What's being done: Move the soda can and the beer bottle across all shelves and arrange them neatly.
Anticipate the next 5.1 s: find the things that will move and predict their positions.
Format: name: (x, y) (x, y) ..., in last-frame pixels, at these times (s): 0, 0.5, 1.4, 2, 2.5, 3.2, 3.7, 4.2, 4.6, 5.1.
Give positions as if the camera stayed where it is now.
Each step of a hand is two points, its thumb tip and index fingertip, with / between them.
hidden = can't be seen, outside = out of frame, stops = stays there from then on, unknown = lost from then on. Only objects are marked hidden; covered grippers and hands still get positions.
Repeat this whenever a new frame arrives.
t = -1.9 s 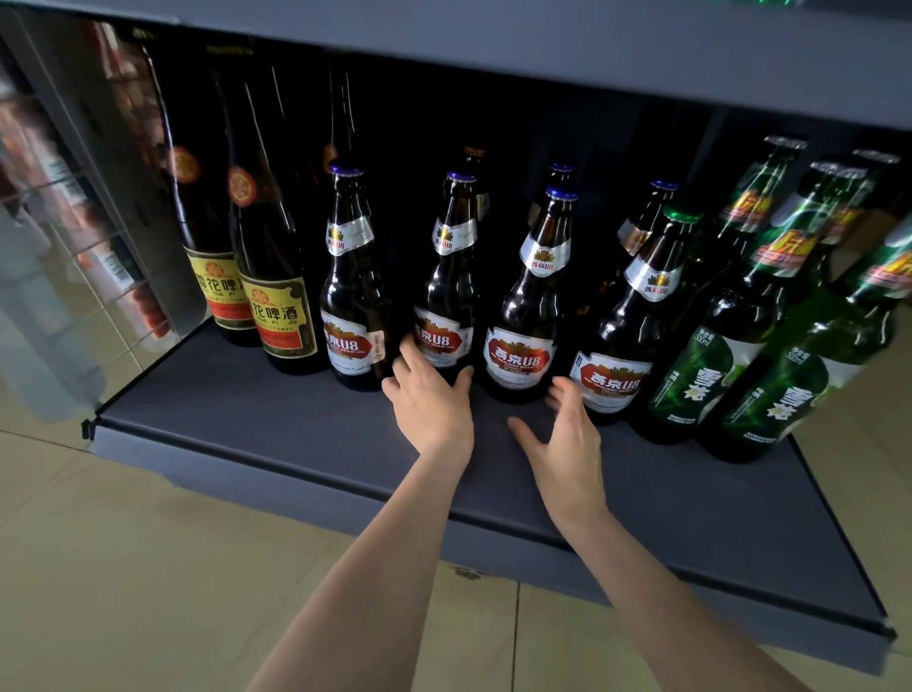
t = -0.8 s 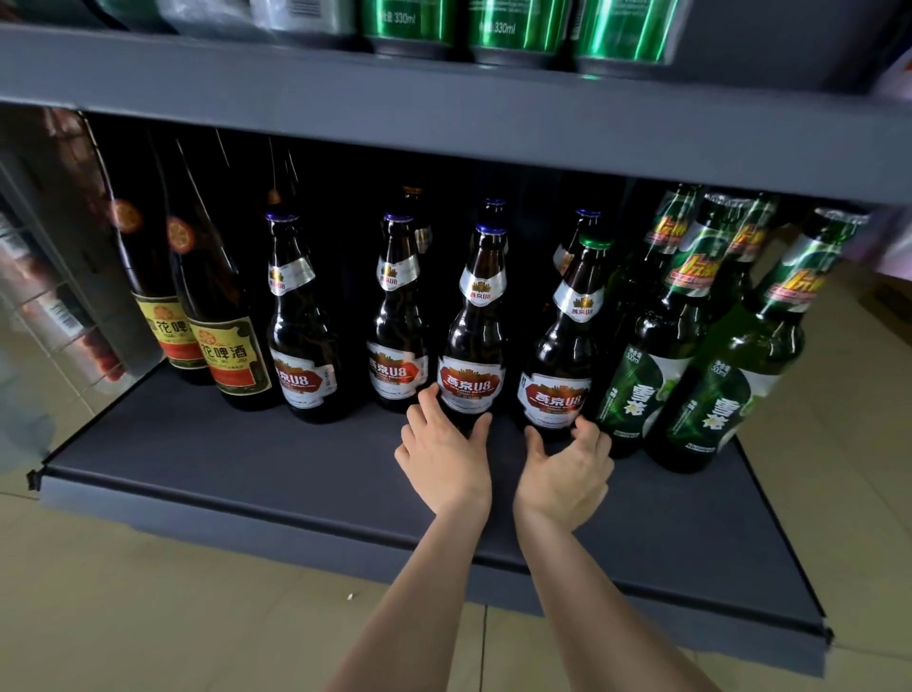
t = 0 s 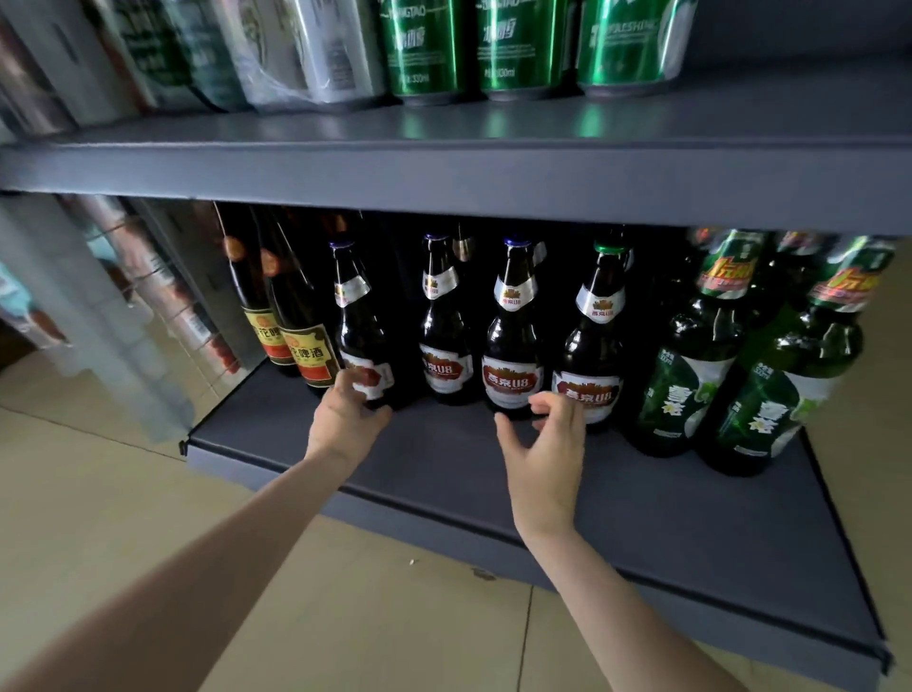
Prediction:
brown Yanjing U8 beer bottle with blue cap: (362, 338) (362, 338) (420, 379) (498, 390) (498, 390) (498, 390) (498, 390) (498, 390) (458, 377) (379, 337)
tall Snow beer bottle with yellow label: (338, 229) (338, 229) (338, 229) (338, 229) (358, 260) (367, 255) (356, 253) (343, 254) stops
left hand: (388, 408)/(368, 382) (327, 394)/(294, 371) (329, 384)/(295, 347) (334, 386)/(303, 352) stops
right hand: (498, 414)/(528, 400) (345, 392)/(396, 364) (386, 435)/(442, 420) (360, 447)/(381, 430) (379, 344)/(407, 319) (385, 334)/(412, 307) (370, 338)/(402, 309) (443, 469)/(467, 474) (420, 441)/(473, 407) (358, 391)/(409, 370)

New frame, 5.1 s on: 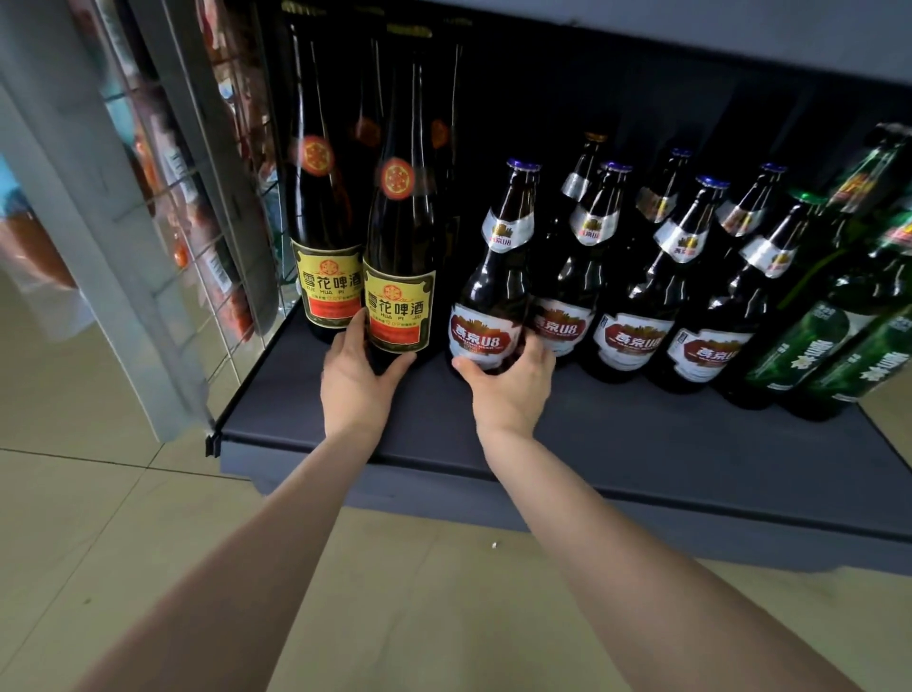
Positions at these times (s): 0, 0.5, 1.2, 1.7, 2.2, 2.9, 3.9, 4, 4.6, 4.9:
brown Yanjing U8 beer bottle with blue cap: (494, 290) (491, 269) (493, 265) stops
tall Snow beer bottle with yellow label: (399, 231) (400, 234) (413, 233) (422, 222) (424, 215) (430, 211) (425, 222) stops
left hand: (409, 352)/(359, 308) (410, 351)/(359, 306) (417, 348)/(367, 306) (424, 329)/(372, 291) (421, 324)/(375, 284) (425, 314)/(380, 275) (438, 324)/(378, 287) stops
right hand: (458, 356)/(513, 330) (455, 329)/(509, 334) (457, 359)/(490, 349) (462, 355)/(502, 346) (462, 333)/(514, 329) (463, 335)/(514, 326) (472, 339)/(511, 337) (473, 339)/(511, 335) (481, 338)/(515, 333) (531, 341)/(578, 349)

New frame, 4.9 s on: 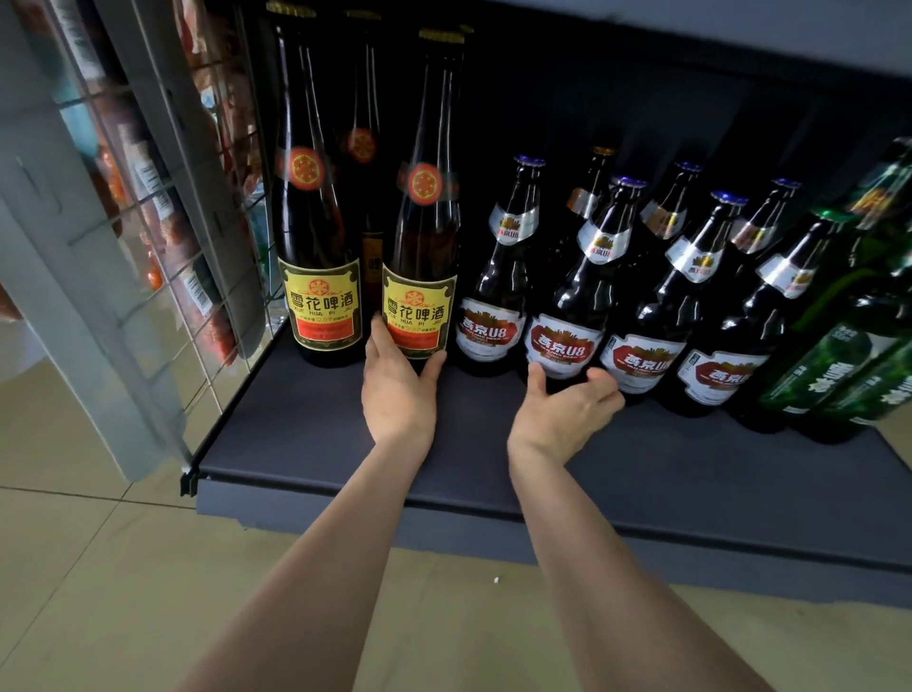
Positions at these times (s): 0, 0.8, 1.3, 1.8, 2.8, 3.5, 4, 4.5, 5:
tall Snow beer bottle with yellow label: (314, 224) (314, 224) (317, 227) (303, 247) (527, 295) (526, 292) (522, 288) (388, 282) (323, 258)
tall Snow beer bottle with yellow label: (366, 195) (366, 195) (366, 195) (366, 195) (366, 195) (355, 192) (343, 191) (340, 189) hidden
left hand: (437, 345)/(370, 305) (340, 355)/(280, 326) (353, 344)/(291, 292) (349, 368)/(281, 306) (365, 317)/(319, 294) (380, 300)/(328, 253) (371, 304)/(310, 255) (288, 360)/(257, 299) (283, 382)/(245, 308)
right hand: (535, 364)/(584, 371) (486, 371)/(524, 358) (392, 357)/(446, 345) (367, 354)/(421, 334) (454, 411)/(525, 369) (446, 383)/(528, 365) (438, 382)/(524, 365) (335, 396)/(420, 359) (305, 368)/(382, 332)

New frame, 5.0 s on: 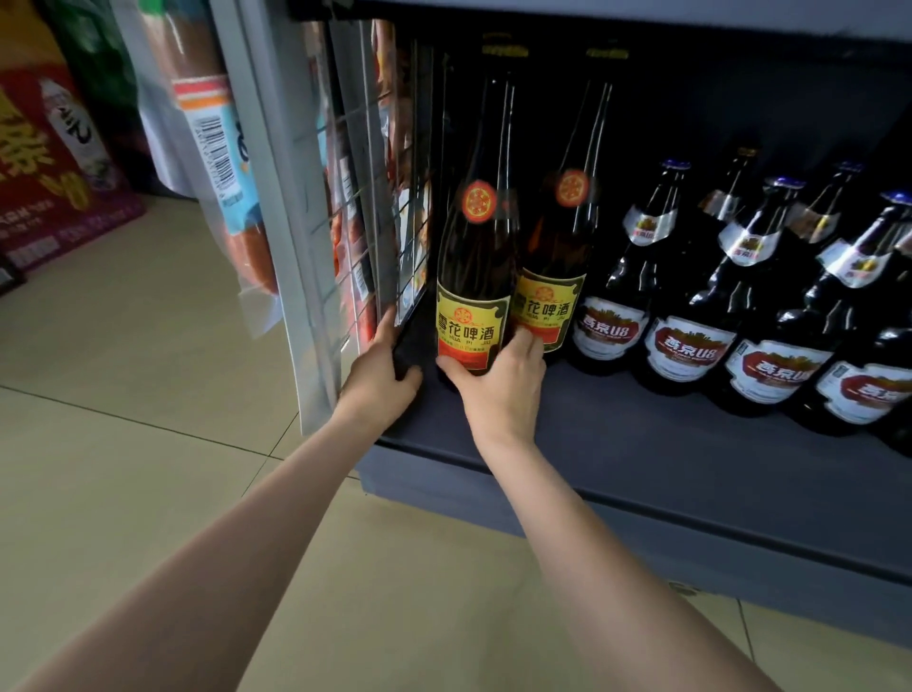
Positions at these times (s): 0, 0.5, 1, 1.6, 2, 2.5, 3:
tall Snow beer bottle with yellow label: (476, 254) (472, 236) (469, 224) stops
left hand: (418, 364)/(390, 297) (496, 343)/(447, 306) (491, 326)/(436, 295) (481, 339)/(438, 323) (619, 362)/(563, 332) (611, 360)/(566, 342) (615, 378)/(573, 347)
right hand: (443, 352)/(509, 324) (518, 336)/(576, 318) (520, 339)/(572, 322) (592, 362)/(645, 356) (666, 381)/(721, 371) (671, 379)/(714, 367) (671, 384)/(717, 379)

